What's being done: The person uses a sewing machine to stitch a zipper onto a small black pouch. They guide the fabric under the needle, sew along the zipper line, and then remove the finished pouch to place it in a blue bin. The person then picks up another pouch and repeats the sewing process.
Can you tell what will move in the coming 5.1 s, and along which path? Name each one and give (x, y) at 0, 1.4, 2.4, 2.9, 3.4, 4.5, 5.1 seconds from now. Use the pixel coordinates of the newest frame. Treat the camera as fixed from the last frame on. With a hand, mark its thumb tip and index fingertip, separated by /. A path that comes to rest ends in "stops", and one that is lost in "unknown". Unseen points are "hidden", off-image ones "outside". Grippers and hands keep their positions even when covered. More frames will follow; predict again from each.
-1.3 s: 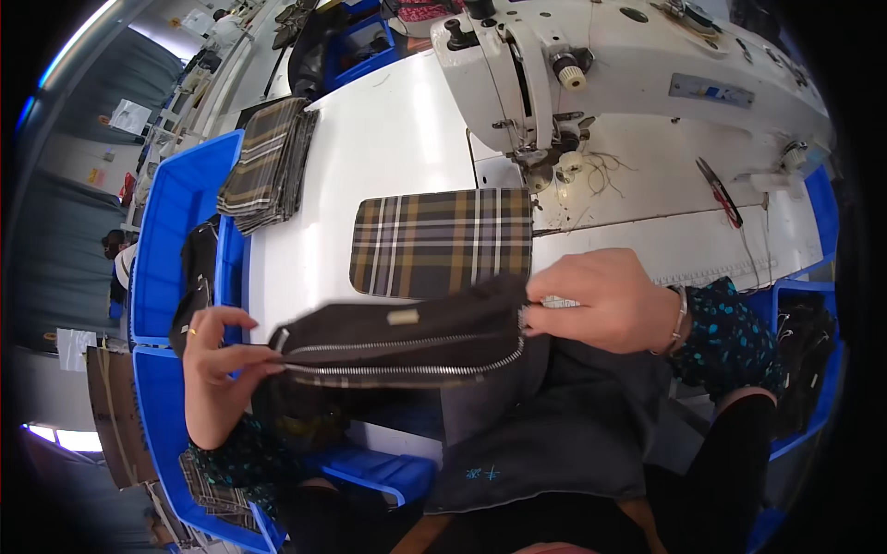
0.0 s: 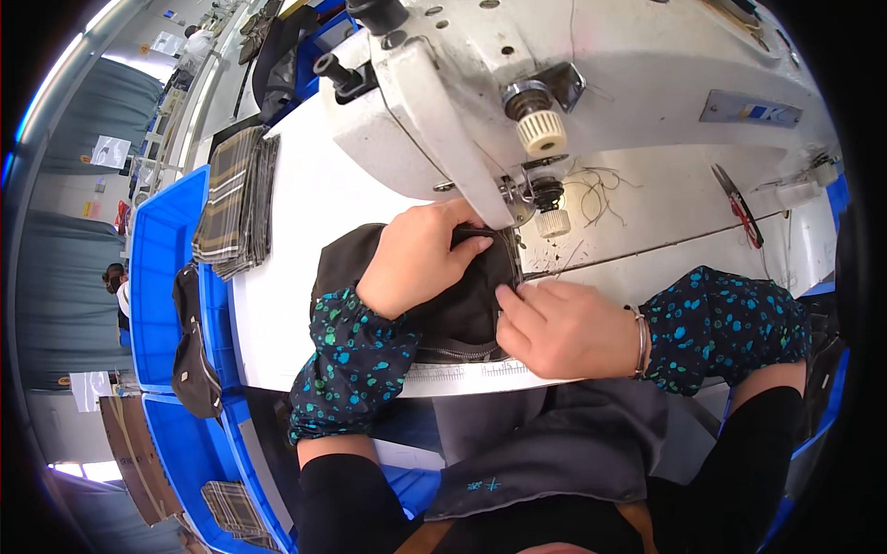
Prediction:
black zippered pouch piece: (423, 305) (427, 301) (415, 288) (414, 271) (403, 254) (402, 246) (398, 240)
plaid fabric panel: (457, 356) (462, 355) (467, 344) (470, 329) (353, 318) (358, 308) (359, 299)
left hand: (480, 244)/(468, 226) (479, 224)/(463, 211) (482, 211)/(470, 202) (490, 198)/(482, 181) (486, 304)/(500, 258) (503, 253)/(503, 238) (493, 246)/(495, 233)
right hand: (523, 336)/(520, 316) (529, 318)/(542, 306) (529, 302)/(534, 288) (529, 285)/(532, 272) (536, 296)/(535, 277) (533, 302)/(523, 276) (531, 302)/(523, 275)

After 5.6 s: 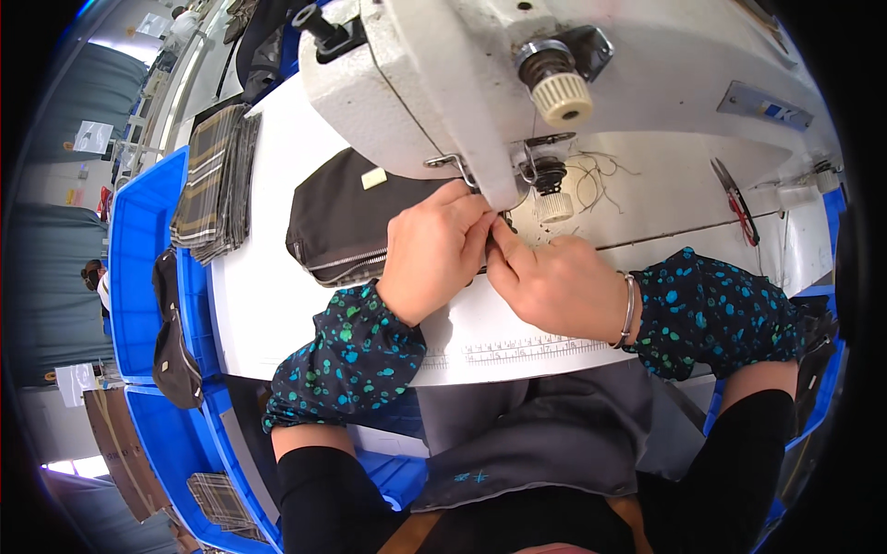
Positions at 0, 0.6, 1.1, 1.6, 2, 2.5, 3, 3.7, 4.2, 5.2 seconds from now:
black zippered pouch piece: (381, 215) (373, 212) (374, 213) (378, 221) (387, 254) (423, 313) (419, 306) (437, 321) (441, 312) (431, 278)
left hand: (484, 220)/(488, 213) (478, 240)/(488, 215) (469, 243)/(490, 210) (473, 241)/(484, 209) (472, 255)/(485, 214) (487, 251)/(478, 214) (450, 237)/(440, 223) (464, 246)/(489, 223) (474, 227)/(492, 207) (474, 249)/(496, 229)
right hand: (519, 277)/(512, 252) (517, 275)/(510, 256) (515, 273)/(510, 253) (517, 250)/(506, 233) (510, 269)/(509, 257) (519, 261)/(526, 253) (507, 251)/(509, 241) (518, 302)/(528, 290) (535, 307)/(530, 276) (529, 316)/(521, 283)

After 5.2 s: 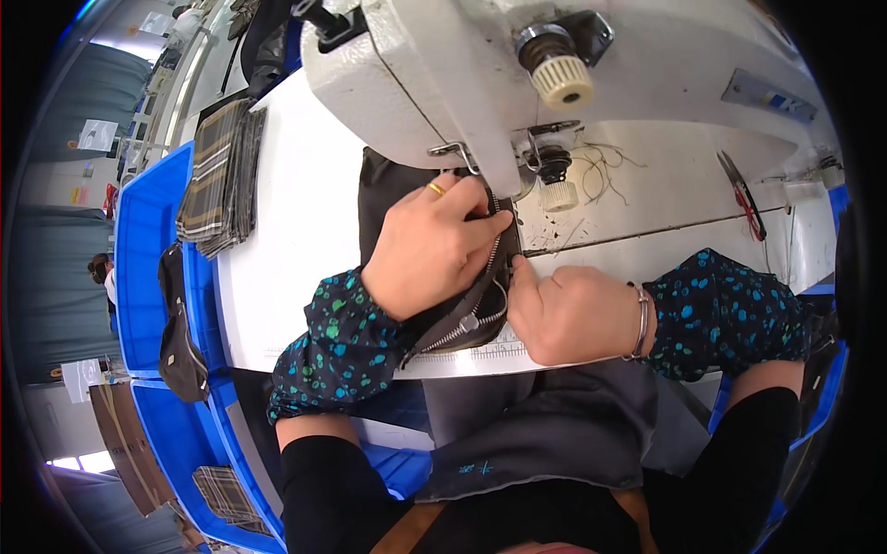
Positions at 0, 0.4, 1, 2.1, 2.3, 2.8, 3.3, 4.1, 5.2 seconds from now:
black zippered pouch piece: (437, 270) (429, 257) (410, 223) (405, 216) (407, 220) (399, 215) (402, 214) (399, 178) (387, 181)
plaid fabric panel: hidden hidden (456, 262) (462, 210) (463, 207) (456, 201) (458, 200) hidden hidden
left hand: (479, 241)/(502, 221) (478, 221)/(486, 189) (378, 155)/(350, 162) (472, 284)/(502, 265) (475, 297)/(500, 277) (476, 295)/(496, 274) (487, 296)/(507, 275) (472, 247)/(492, 216) (474, 228)/(494, 194)
right hand: (535, 309)/(527, 276) (532, 277)/(520, 244) (524, 285)/(533, 280) (540, 297)/(544, 290) (543, 317)/(541, 305) (538, 315)/(533, 296) (540, 319)/(529, 294) (531, 249)/(513, 215) (535, 231)/(531, 223)

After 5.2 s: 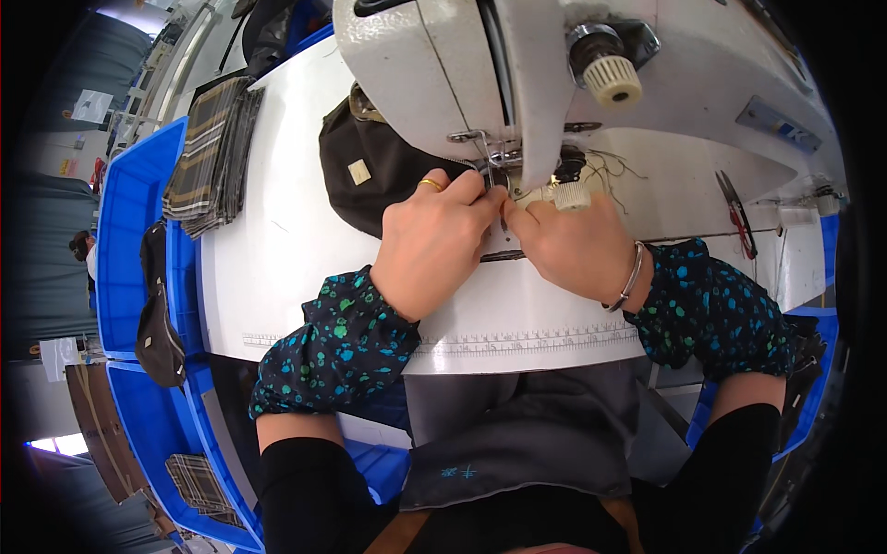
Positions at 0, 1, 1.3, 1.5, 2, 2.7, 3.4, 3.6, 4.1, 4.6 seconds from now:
black zippered pouch piece: (385, 169) (376, 190) (375, 185) (376, 187) (376, 196) (382, 198) (391, 220) (392, 226) (384, 218) (382, 203)
left hand: (470, 224)/(494, 192) (460, 225)/(478, 193) (462, 222)/(476, 197) (480, 221)/(494, 194) (488, 215)/(493, 193) (450, 247)/(477, 198) (477, 249)/(495, 221) (482, 250)/(499, 224) (483, 234)/(496, 203) (476, 218)/(491, 184)
right hand: (531, 232)/(528, 223) (524, 238)/(511, 222) (521, 253)/(514, 239) (517, 255)/(512, 246) (523, 248)/(522, 239) (501, 289)/(495, 264) (510, 284)/(513, 266) (513, 294)/(513, 267) (519, 275)/(518, 251) (516, 260)/(522, 245)

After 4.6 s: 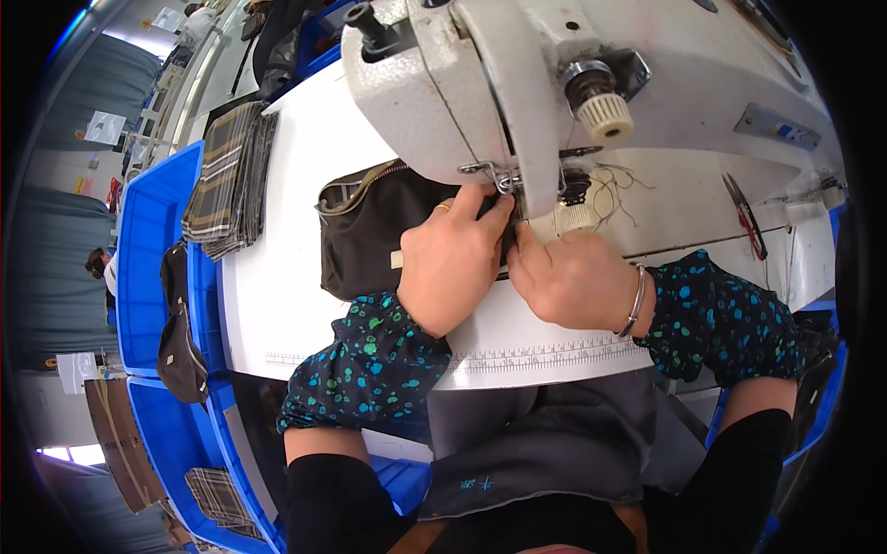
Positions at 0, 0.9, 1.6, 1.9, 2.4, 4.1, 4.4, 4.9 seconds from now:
black zippered pouch piece: (399, 226) (393, 224) (380, 222) (380, 220) (375, 216) (375, 203) (431, 308) (440, 311)
plaid fabric panel: hidden hidden hidden hidden hidden hidden (474, 318) (493, 306)
left hand: (491, 237)/(504, 203) (494, 250)/(513, 227) (480, 236)/(501, 223) (482, 242)/(498, 231) (482, 230)/(500, 219) (446, 228)/(464, 204) (475, 233)/(480, 222) (472, 227)/(490, 203)
right hand: (531, 276)/(536, 261) (529, 292)/(541, 278) (535, 281)/(524, 248) (532, 287)/(520, 255) (537, 276)/(536, 252) (523, 273)/(522, 253) (511, 291)/(514, 279) (514, 311)/(517, 298)

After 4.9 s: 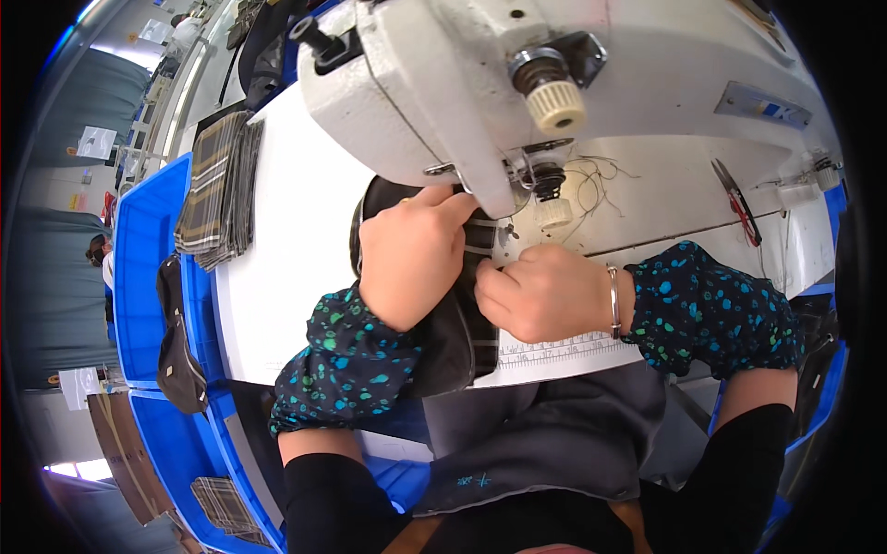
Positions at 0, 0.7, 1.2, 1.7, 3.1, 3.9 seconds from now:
black zippered pouch piece: (427, 312) (442, 316) (440, 291) (438, 268) (418, 208) (418, 203)
plaid fabric panel: (480, 305) (519, 383) hidden hidden hidden hidden
left hand: (455, 226)/(472, 202) (495, 257)/(501, 235) (488, 248)/(489, 225) (498, 307)/(506, 280) (478, 237)/(480, 212) (459, 279)/(480, 261)
right hand: (501, 309)/(504, 295) (528, 320)/(521, 288) (529, 304)/(516, 267) (530, 352)/(539, 332) (526, 275)/(520, 250) (522, 273)/(514, 263)

